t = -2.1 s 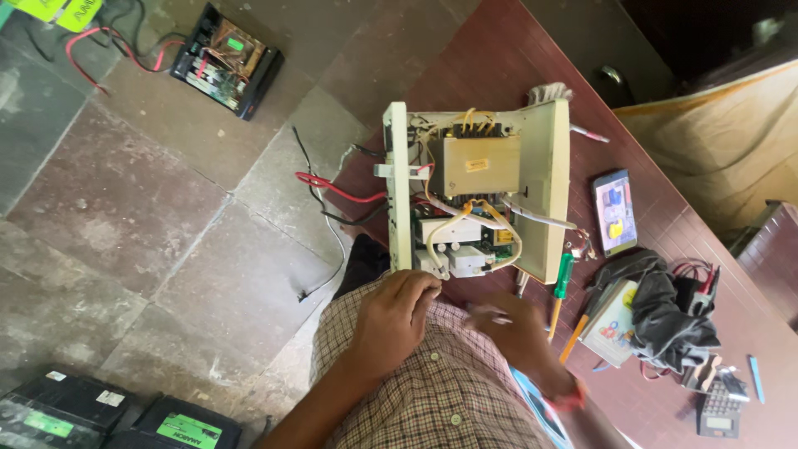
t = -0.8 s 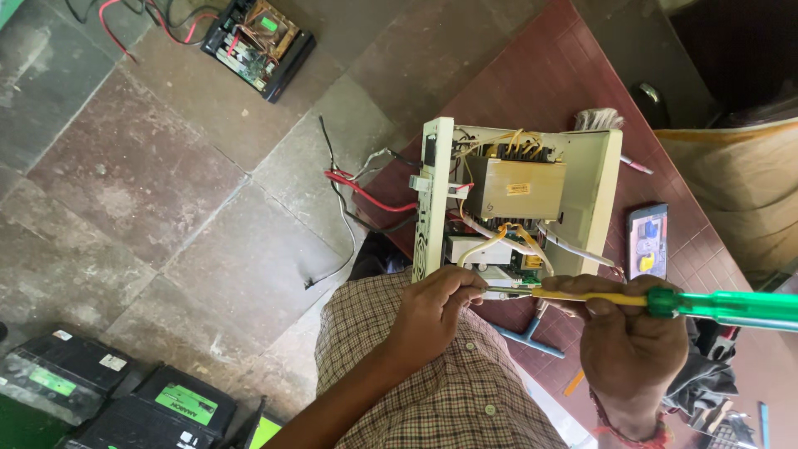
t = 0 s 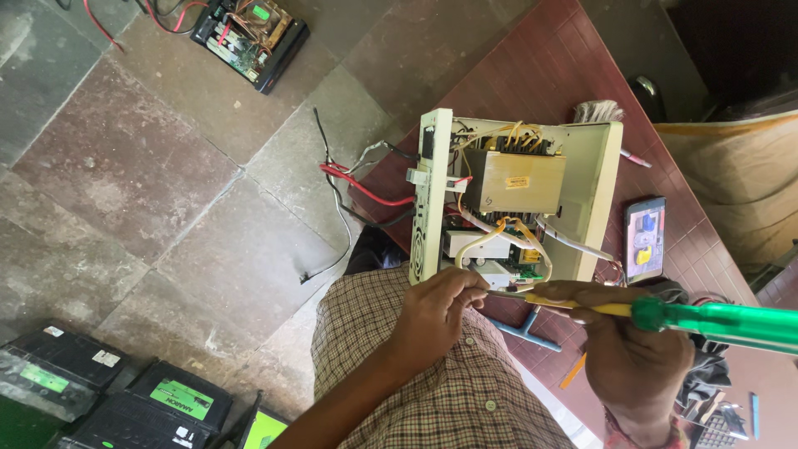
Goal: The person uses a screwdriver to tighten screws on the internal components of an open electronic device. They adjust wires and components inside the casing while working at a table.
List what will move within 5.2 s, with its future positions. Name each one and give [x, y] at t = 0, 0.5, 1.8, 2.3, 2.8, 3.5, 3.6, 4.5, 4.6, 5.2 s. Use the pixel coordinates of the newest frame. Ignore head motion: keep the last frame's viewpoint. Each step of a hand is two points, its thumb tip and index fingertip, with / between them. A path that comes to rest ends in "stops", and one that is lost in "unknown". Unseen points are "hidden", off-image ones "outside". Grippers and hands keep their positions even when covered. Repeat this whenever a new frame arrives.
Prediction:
green-handled screwdriver with yellow shaft: [651, 313] [649, 305] [636, 305] [624, 313] [651, 308] [641, 296] [637, 293] [639, 284] [636, 284] [634, 279]
left hand: [475, 288]/[481, 285] [477, 287]/[482, 281] [438, 268]/[444, 258] [462, 250]/[465, 230] [453, 228]/[448, 222] [442, 232]/[431, 239] [439, 231]/[426, 242] [444, 221]/[432, 234] [441, 220]/[430, 236] [438, 221]/[429, 240]
right hand: [587, 305]/[578, 296] [573, 289]/[573, 284] [572, 316]/[574, 303] [562, 315]/[566, 301] [581, 315]/[587, 303] [575, 310]/[584, 306] [572, 308]/[583, 306] [572, 301]/[580, 295] stops

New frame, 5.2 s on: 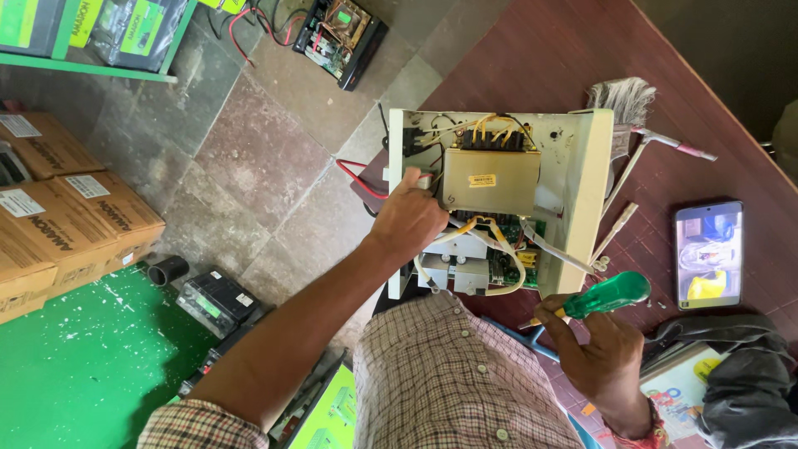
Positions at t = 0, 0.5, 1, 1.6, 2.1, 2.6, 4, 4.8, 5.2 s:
left hand: [430, 217]/[420, 234] [433, 216]/[421, 234] [427, 218]/[422, 229] [429, 207]/[433, 208] [430, 202]/[438, 190] [429, 201]/[440, 191] [426, 206]/[436, 192] [424, 209]/[434, 193] [427, 205]/[438, 186]
right hand: [544, 314]/[553, 309] [543, 311]/[552, 309] [549, 309]/[558, 301] [542, 308]/[552, 303] [539, 307]/[550, 302] [525, 304]/[538, 303] [537, 301]/[547, 311] [545, 298]/[567, 328] [545, 297]/[563, 321]

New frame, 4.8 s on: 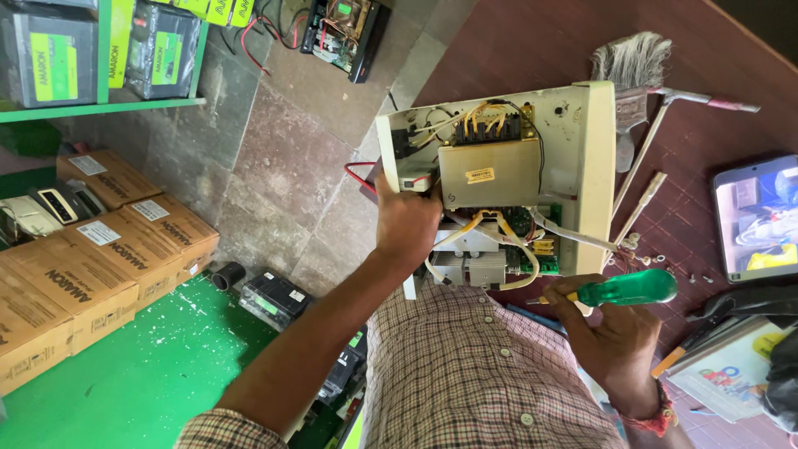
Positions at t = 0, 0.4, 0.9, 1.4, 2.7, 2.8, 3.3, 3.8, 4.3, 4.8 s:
green-handled screwdriver with yellow shaft: [600, 293] [599, 293] [602, 295] [583, 298] [447, 247] [438, 249] [530, 292] [560, 299] [561, 303] [537, 297]
left hand: [423, 211]/[431, 192] [424, 207]/[434, 185] [423, 204]/[434, 182] [433, 216]/[432, 214] [388, 255]/[382, 235] [391, 256]/[387, 232] [413, 229]/[415, 225] [424, 211]/[425, 216] [413, 207]/[408, 215] [413, 203]/[409, 215]
right hand: [553, 293]/[581, 323] [553, 292]/[575, 316] [554, 292]/[576, 314] [551, 320]/[543, 310] [438, 263]/[462, 288] [434, 266]/[452, 280] [523, 313]/[537, 312] [559, 317]/[571, 316] [562, 317]/[572, 314] [542, 315]/[550, 311]

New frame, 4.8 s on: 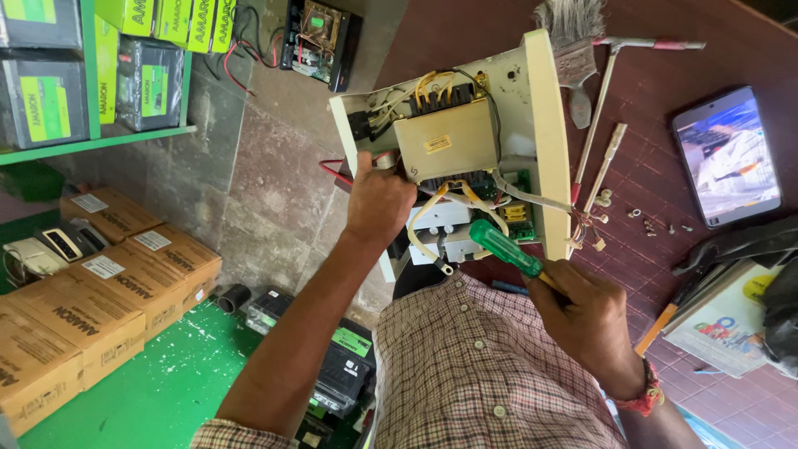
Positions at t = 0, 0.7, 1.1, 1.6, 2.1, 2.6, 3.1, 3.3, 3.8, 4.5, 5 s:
green-handled screwdriver with yellow shaft: [524, 261] [521, 268] [525, 273] [524, 274] [522, 276] [527, 269] [617, 296] [623, 318] [593, 344] [513, 307] [557, 284]
left hand: [397, 190]/[394, 203] [407, 201]/[409, 208] [411, 198]/[415, 202] [408, 186]/[405, 195] [412, 184]/[409, 196] [416, 191]/[411, 203] [405, 192]/[402, 200] [401, 205]/[403, 206] [399, 302]/[403, 288] [416, 323]/[419, 315] [429, 328]/[429, 318]
right hand: [531, 278]/[539, 273] [514, 287]/[534, 299] [515, 295]/[522, 289] [517, 295]/[525, 295] [516, 293]/[525, 290] [523, 283]/[534, 283] [566, 292]/[573, 274] [565, 296]/[571, 288] [527, 332]/[532, 327] [502, 336]/[501, 313] [540, 307]/[543, 290]

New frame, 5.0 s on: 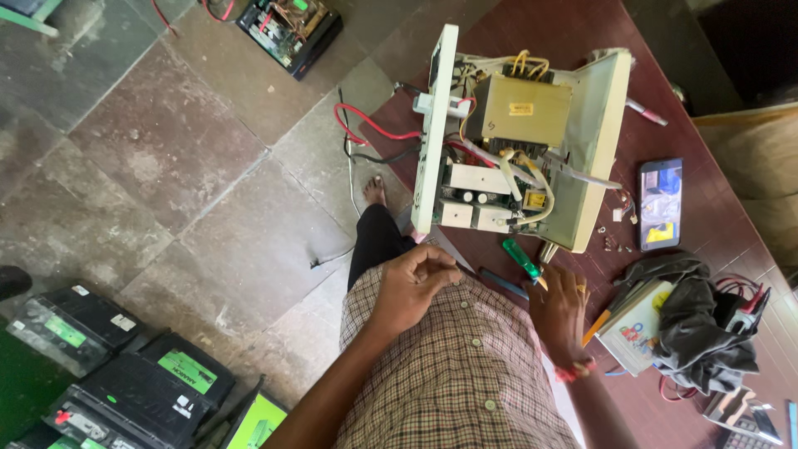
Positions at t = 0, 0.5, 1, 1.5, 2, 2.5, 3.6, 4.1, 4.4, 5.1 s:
left hand: [455, 274]/[453, 267] [443, 257]/[447, 242] [405, 165]/[405, 158] [397, 152]/[397, 134] [397, 150]/[394, 143] [398, 149]/[395, 144] [426, 152]/[436, 145] [463, 154]/[471, 148] [467, 152]/[456, 154] [465, 145]/[447, 155]
right hand: [529, 282]/[541, 263] [458, 269]/[449, 253] [450, 158]/[440, 150] [454, 158]/[453, 156] [450, 157]/[447, 148] [449, 166]/[446, 163] [470, 183]/[476, 157] [489, 192]/[487, 160] [494, 181]/[494, 151] [474, 172]/[472, 157]

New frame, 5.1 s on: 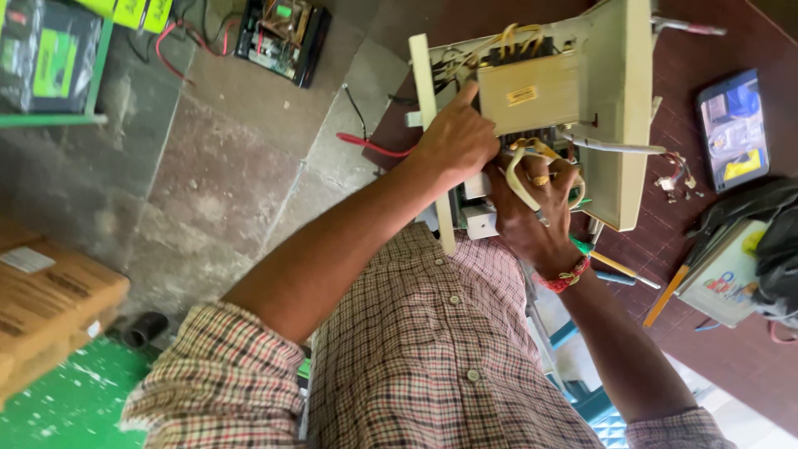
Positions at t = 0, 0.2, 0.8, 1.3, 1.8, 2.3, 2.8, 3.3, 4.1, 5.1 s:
green-handled screwdriver with yellow shaft: [603, 258] [603, 258] [603, 258] [603, 258] [603, 258] [603, 258] [603, 258] [603, 258] [583, 238] [527, 136]
left hand: [484, 144]/[467, 160] [475, 144]/[460, 158] [469, 146]/[466, 148] [469, 137]/[464, 142] [466, 130]/[461, 140] [470, 131]/[465, 144] [479, 197]/[463, 161] [469, 178]/[464, 157] [472, 183]/[471, 149] [477, 166]/[466, 139]
right hand: [496, 179]/[490, 165] [492, 185]/[488, 170] [492, 178]/[493, 169] [491, 176]/[490, 161] [492, 172]/[490, 158] [491, 172]/[489, 156] [490, 164]/[485, 135] [490, 167]/[478, 134] [590, 235]/[581, 211] [506, 124]/[510, 60]

